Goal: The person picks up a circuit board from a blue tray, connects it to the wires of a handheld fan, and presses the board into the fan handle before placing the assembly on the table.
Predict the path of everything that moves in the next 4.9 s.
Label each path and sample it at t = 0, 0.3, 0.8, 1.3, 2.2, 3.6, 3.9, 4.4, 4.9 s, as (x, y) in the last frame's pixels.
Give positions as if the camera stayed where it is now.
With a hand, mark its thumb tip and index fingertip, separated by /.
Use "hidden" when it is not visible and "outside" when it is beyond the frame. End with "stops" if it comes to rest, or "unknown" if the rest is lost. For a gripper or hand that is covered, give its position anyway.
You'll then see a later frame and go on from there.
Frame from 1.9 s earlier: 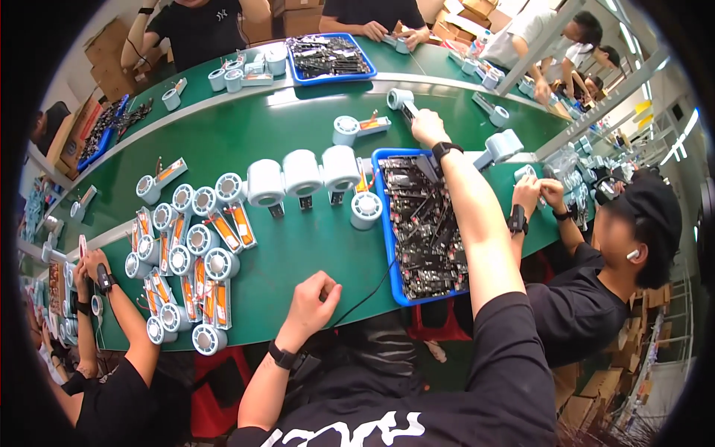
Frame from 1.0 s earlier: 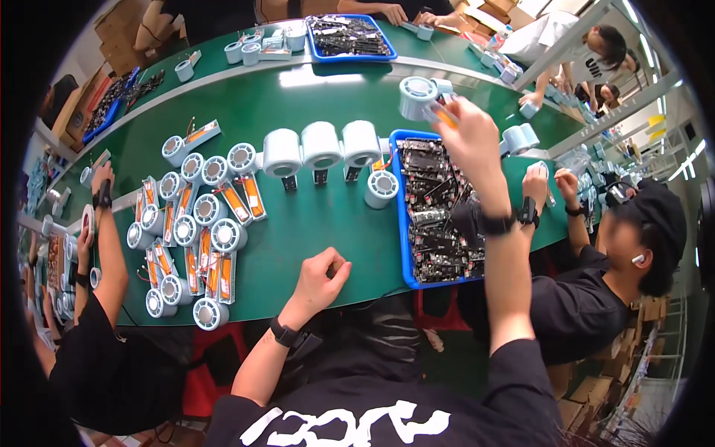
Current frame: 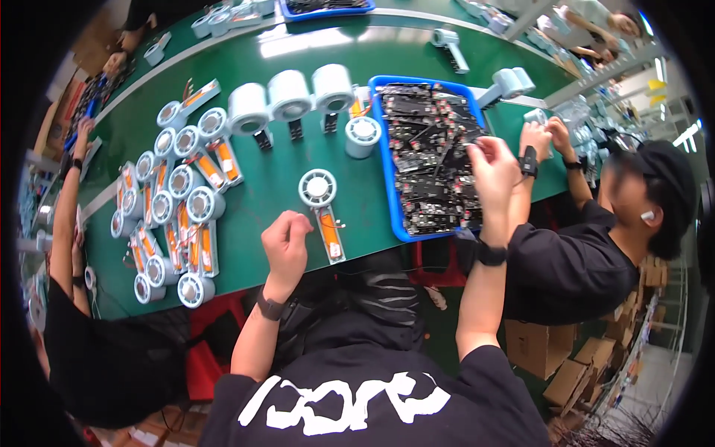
narrow black circuit board: (469, 145) (357, 248) (324, 253) (306, 222) (311, 218) (308, 231) (309, 231) (316, 232) (366, 247)
left hand: (299, 214)/(305, 227) (326, 264)/(321, 255) (328, 269)/(328, 248) (305, 231)/(303, 209) (308, 223)/(315, 198) (306, 240)/(310, 219) (306, 243)/(312, 221) (318, 239)/(313, 218) (331, 230)/(332, 209)
right hand: (467, 149)/(477, 140) (374, 249)/(382, 240) (349, 237)/(350, 222) (340, 207)/(333, 200) (324, 212)/(325, 205) (324, 229)/(320, 221) (321, 229)/(320, 220) (335, 224)/(336, 210) (349, 228)/(346, 217)

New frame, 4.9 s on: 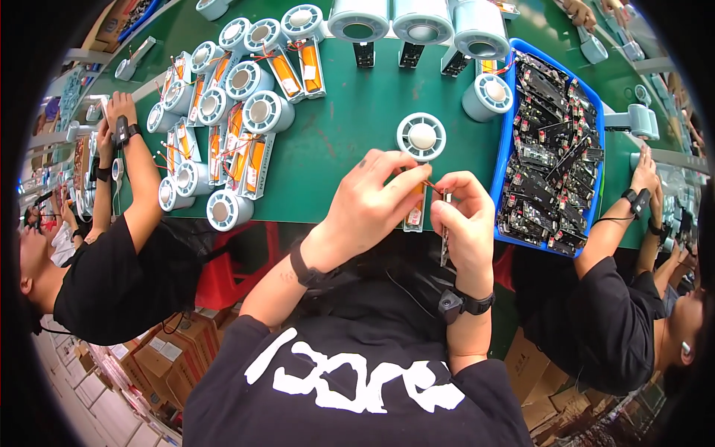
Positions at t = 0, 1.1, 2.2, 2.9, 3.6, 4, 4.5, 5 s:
narrow black circuit board: (446, 226) (442, 199) (438, 202) (431, 203) (459, 187) (461, 186) (461, 193) (446, 200)
left hand: (412, 191)/(424, 170) (422, 198)/(429, 184) (424, 203)/(419, 194) (421, 205)/(412, 195) (408, 185)/(395, 172) (406, 174)/(403, 163) (420, 201)/(426, 188) (427, 197)/(427, 187)
right hand: (435, 197)/(435, 182) (432, 205)/(446, 185) (423, 212)/(439, 199) (418, 213)/(432, 202) (447, 194)/(460, 176) (451, 189)/(463, 174) (452, 197)/(466, 183) (439, 210)/(447, 192)

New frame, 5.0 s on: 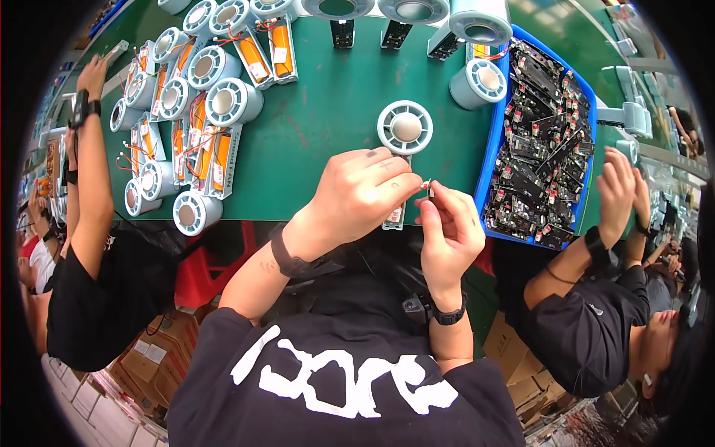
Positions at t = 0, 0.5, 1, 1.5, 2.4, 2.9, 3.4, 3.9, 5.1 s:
narrow black circuit board: (430, 192) (432, 189) (428, 188) (426, 187) (425, 191) (430, 193) (421, 173) (423, 171) (417, 194)
left hand: (410, 190)/(411, 179) (404, 192)/(417, 177) (411, 186)/(412, 175) (412, 188)/(414, 178) (411, 190)/(416, 171) (399, 183)/(407, 159) (402, 178)/(408, 157) (392, 166)/(396, 159) (382, 175)/(390, 158)
right hand: (423, 202)/(432, 183) (425, 198)/(433, 179) (425, 198)/(429, 177) (428, 199)/(428, 178) (424, 199)/(422, 179) (427, 178)/(424, 159) (425, 175)/(423, 156) (418, 176)/(419, 165) (409, 188)/(417, 170)

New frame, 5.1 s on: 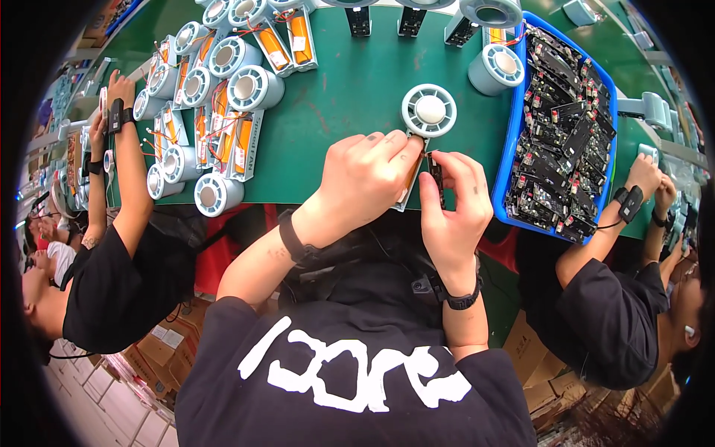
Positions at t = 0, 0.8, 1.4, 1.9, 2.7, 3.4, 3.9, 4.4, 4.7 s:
light blue handheld fan with orange battery: (425, 132) (421, 135) (421, 133) (411, 136) (407, 136) (407, 135) (412, 137) (413, 142) (407, 158)
narrow black circuit board: (437, 179) (439, 160) (436, 170) (434, 157) (431, 174) (434, 171) (429, 166) (426, 159) (425, 175)
left hand: (402, 160)/(410, 143) (395, 179)/(419, 145) (400, 170)/(415, 138) (405, 171)/(420, 148) (386, 159)/(419, 133) (394, 181)/(405, 149) (395, 186)/(407, 158) (401, 173)/(404, 146) (413, 154)/(405, 130)
right hand: (429, 173)/(437, 154) (437, 161)/(440, 146) (433, 168)/(442, 146) (435, 161)/(437, 142) (423, 174)/(434, 151) (427, 164)/(433, 146) (422, 163)/(430, 147) (417, 172)/(428, 145) (414, 174)/(436, 147)

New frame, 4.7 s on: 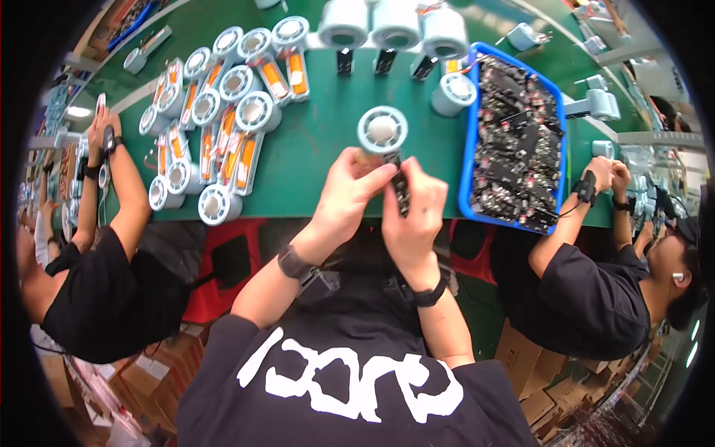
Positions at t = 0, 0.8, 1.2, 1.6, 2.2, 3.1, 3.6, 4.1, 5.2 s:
light blue handheld fan with orange battery: (388, 151) (494, 105) (572, 15) (552, 23) (569, 35) stops
narrow black circuit board: (399, 186) (447, 152) (503, 20) hidden hidden hidden hidden hidden hidden
light blue handheld fan with orange battery: (525, 37) (525, 37) (525, 37) (525, 37) (568, 62) (500, 91) (376, 157) (310, 144) (321, 127)
light blue handheld fan with orange battery: hidden (443, 25) (443, 25) (443, 25) (443, 25) (443, 25) (517, 51) (541, 35) (434, 140)
left hand: (388, 170)/(380, 152) (419, 154)/(397, 132) (394, 182)/(373, 186) (392, 187)/(370, 191) (387, 191)/(365, 197) (436, 191)/(404, 163) (369, 187)/(341, 165) (306, 176)/(283, 165) (271, 206)/(245, 205)
right hand: (389, 187)/(407, 160) (436, 180)/(448, 163) (494, 29)/(502, 35) (505, 46)/(510, 46) (553, 52)/(561, 53) (505, 81)/(518, 91) (512, 37)/(525, 33) (547, 30)/(546, 20) (440, 281)/(424, 229)

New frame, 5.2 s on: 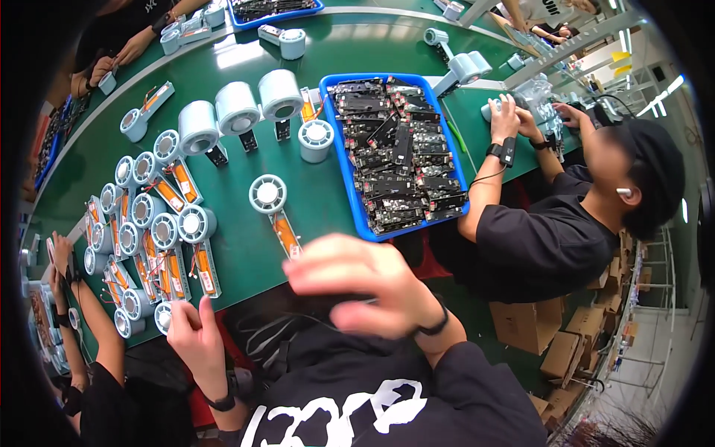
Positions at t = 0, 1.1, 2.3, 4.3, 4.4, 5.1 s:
left hand: (210, 302)/(190, 308) outside/(271, 405) (273, 250)/(261, 266) (258, 238)/(260, 219) stops
right hand: (327, 319)/(302, 282) (465, 388)/(491, 388) (368, 171)/(371, 155) (278, 229)/(273, 218) (278, 228)/(273, 218) (272, 228)/(268, 221)

